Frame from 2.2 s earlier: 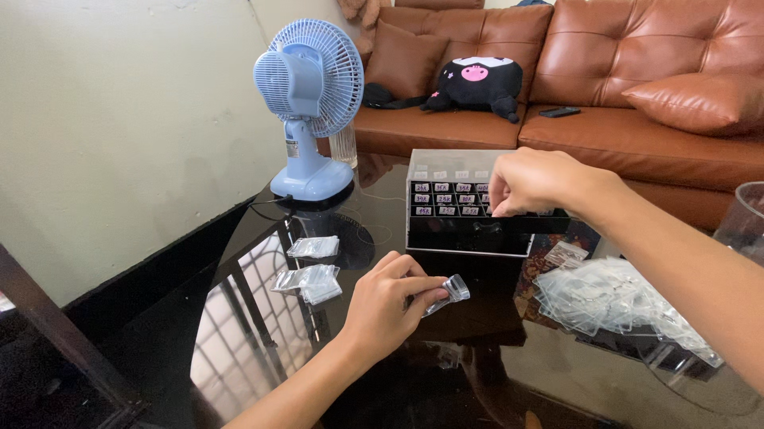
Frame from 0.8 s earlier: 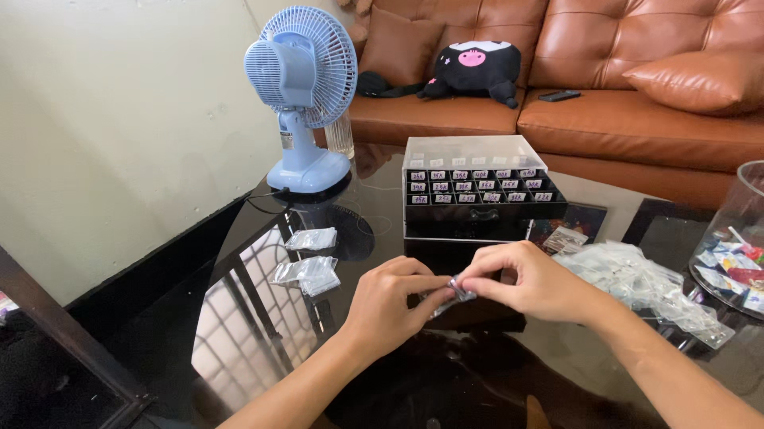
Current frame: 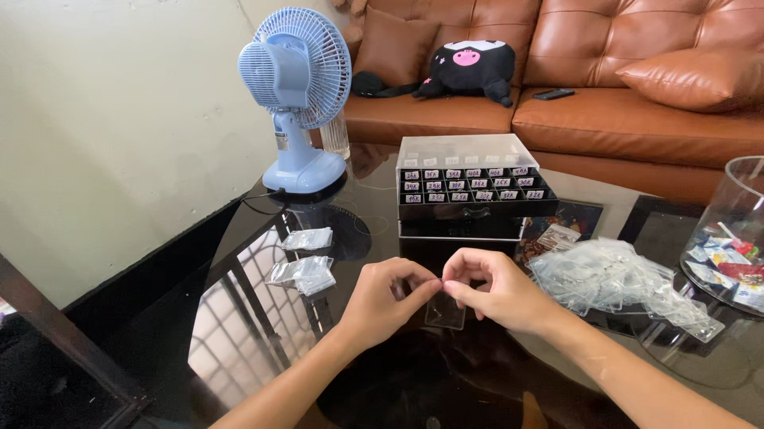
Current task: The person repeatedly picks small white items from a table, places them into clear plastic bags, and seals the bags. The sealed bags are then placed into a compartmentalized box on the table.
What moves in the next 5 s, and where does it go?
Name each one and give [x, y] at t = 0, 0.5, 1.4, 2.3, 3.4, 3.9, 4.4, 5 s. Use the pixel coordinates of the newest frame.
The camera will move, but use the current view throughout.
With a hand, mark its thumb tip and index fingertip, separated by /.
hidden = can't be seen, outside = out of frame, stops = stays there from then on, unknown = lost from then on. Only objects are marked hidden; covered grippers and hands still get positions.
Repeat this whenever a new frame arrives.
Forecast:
small clear zip bag: [444, 307] [440, 296] [438, 292] [445, 303] hidden hidden hidden hidden
small clear zip bag: hidden hidden hidden hidden hidden hidden [286, 262] [427, 278]
left hand: [438, 285]/[438, 286] [432, 279]/[435, 277] [426, 275]/[428, 277] [437, 280]/[437, 278] [295, 271]/[283, 267] [293, 271]/[292, 266] [290, 249]/[294, 248] [422, 281]/[418, 272]
right hand: [446, 291]/[444, 287] [446, 276]/[443, 276] [451, 274]/[453, 281] [439, 283]/[436, 283] [549, 261]/[523, 238] [486, 283]/[475, 272] [480, 291]/[474, 286] [438, 281]/[429, 282]

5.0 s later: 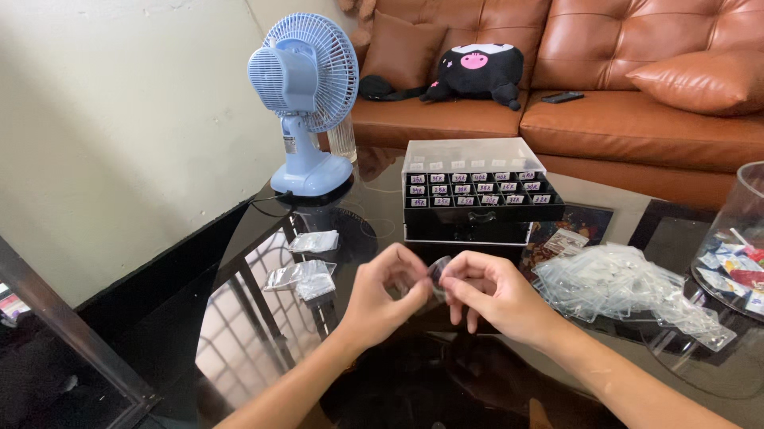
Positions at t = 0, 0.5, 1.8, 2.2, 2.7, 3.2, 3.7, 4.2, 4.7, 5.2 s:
small clear zip bag: [434, 281] [442, 327] [433, 330] [430, 296] [434, 298] [431, 292] stops
left hand: [430, 284]/[426, 275] [447, 297]/[443, 295] [443, 308]/[434, 313] [453, 316]/[439, 277] [450, 297]/[442, 287] [441, 290]/[429, 286] stops
right hand: [446, 284]/[437, 285] [448, 281]/[432, 297] [444, 318]/[445, 323] [442, 294]/[448, 303] [446, 289]/[448, 300] [484, 185]/[481, 193] [472, 202]/[469, 204] [463, 203]/[465, 205] stops

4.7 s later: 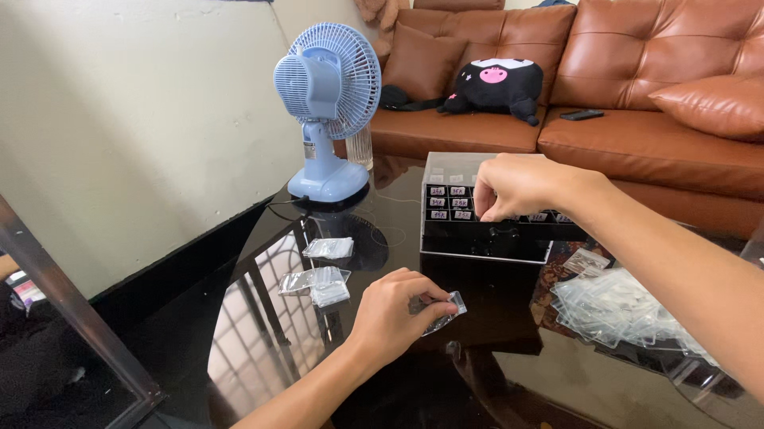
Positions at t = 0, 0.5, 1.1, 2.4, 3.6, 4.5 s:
small clear zip bag: [445, 311] [446, 312] [444, 310] [444, 324] [460, 328] [466, 332]
left hand: [457, 308]/[446, 303] [456, 308]/[446, 304] [457, 307]/[446, 304] [460, 315]/[449, 310] [451, 305]/[451, 300] [459, 309]/[455, 316]
right hand: [489, 219]/[487, 223] [488, 218]/[491, 224] [496, 211]/[505, 215] [456, 305]/[456, 315] [466, 307]/[459, 305] [460, 307]/[463, 314]

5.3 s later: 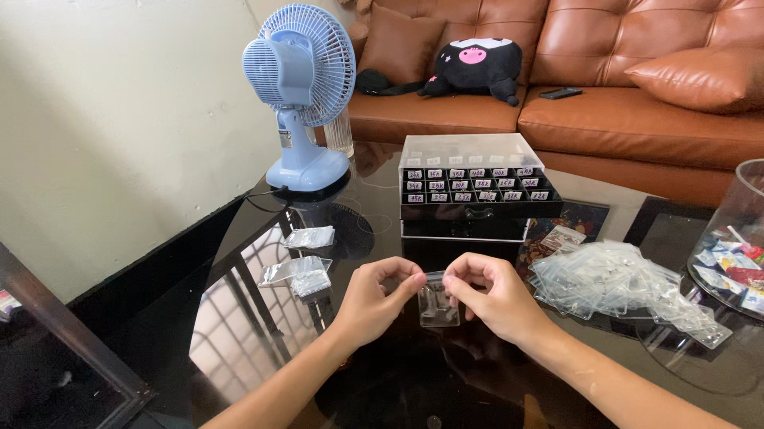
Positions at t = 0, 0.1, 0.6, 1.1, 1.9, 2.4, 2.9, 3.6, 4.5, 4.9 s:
small clear zip bag: [284, 271] [284, 271] [284, 271] [314, 277] [365, 287] [424, 313] [428, 286] [444, 291] [436, 280] [432, 322]
small clear zip bag: hidden hidden hidden hidden [367, 291] [423, 319] [421, 311] [325, 265] [312, 271] [312, 271]
left hand: [424, 275]/[425, 279] [423, 275]/[423, 277] [430, 289]/[433, 292] [295, 243]/[293, 250] [355, 256]/[354, 238] [438, 289]/[430, 284] [432, 293]/[419, 290] [340, 261]/[340, 261] [422, 288]/[417, 289] [449, 310]/[453, 284]
right hand: [443, 283]/[443, 288] [445, 281]/[442, 284] [440, 290]/[434, 291] [551, 255]/[540, 258] [444, 293]/[439, 302] [436, 297]/[442, 300] [436, 298]/[441, 301] [457, 276]/[467, 282] [452, 275]/[444, 279] [435, 302]/[429, 275]

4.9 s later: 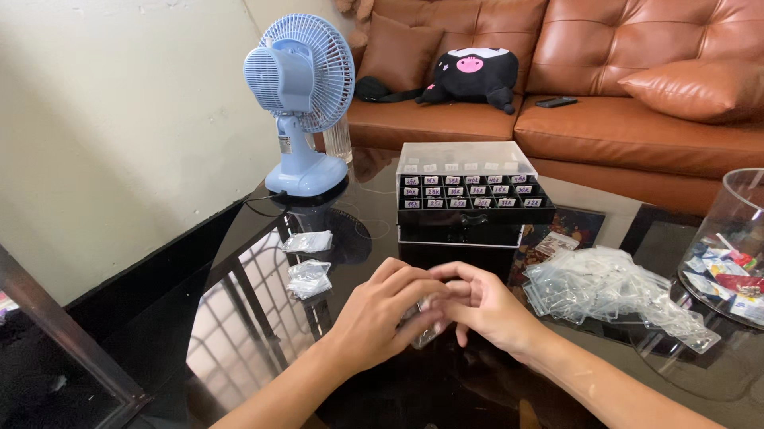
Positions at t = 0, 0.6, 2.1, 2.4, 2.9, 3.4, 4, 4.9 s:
small clear zip bag: [426, 327] [416, 314] [431, 301] [433, 302] [421, 278] [416, 277] [416, 279] [421, 293]
left hand: [442, 314]/[446, 289] [419, 290]/[432, 286] [441, 323]/[439, 285] [439, 301]/[441, 295] [422, 283]/[419, 270] [416, 281]/[414, 272] [417, 284]/[414, 274] [424, 296]/[421, 285]
right hand: [429, 307]/[424, 280] [431, 301]/[431, 313] [445, 307]/[441, 308] [441, 295]/[440, 306] [474, 200]/[478, 207] [491, 206]/[490, 206] [487, 201]/[490, 206] [437, 278]/[440, 283]

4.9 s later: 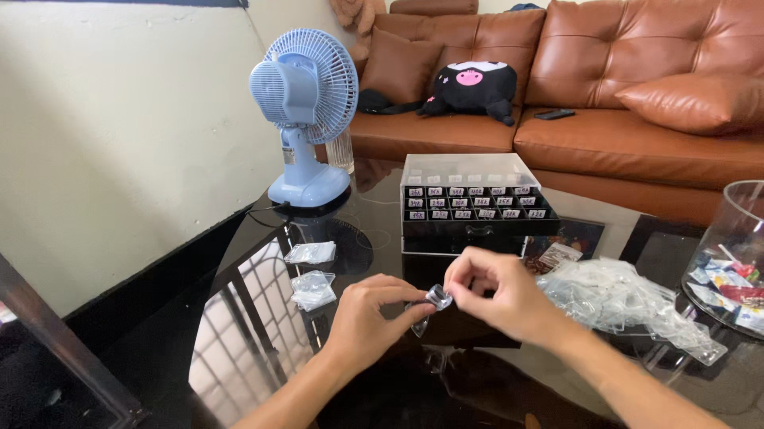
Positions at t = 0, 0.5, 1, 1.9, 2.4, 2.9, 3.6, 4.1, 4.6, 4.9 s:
small clear zip bag: [431, 305] [430, 301] [437, 314] [432, 324] [434, 317] [437, 321] [527, 316] hidden hidden hidden
small clear zip bag: [313, 286] [313, 286] [313, 286] [313, 286] [313, 286] [313, 286] [312, 286] [292, 272] [421, 336] [423, 350]
left hand: [434, 308]/[431, 298] [433, 304]/[429, 284] [430, 300]/[427, 298] [426, 304]/[429, 302] [424, 299]/[429, 300] [427, 302]/[430, 301] [318, 285]/[328, 283] [293, 261]/[303, 265] [427, 308]/[426, 289] [432, 322]/[430, 321]
right hand: [447, 290]/[451, 295] [443, 301]/[431, 293] [440, 300]/[440, 296] [439, 305]/[436, 301] [450, 298]/[445, 296] [445, 297]/[443, 289] [517, 289]/[518, 299] [588, 248]/[580, 246] [432, 311]/[433, 320] [435, 324]/[439, 342]

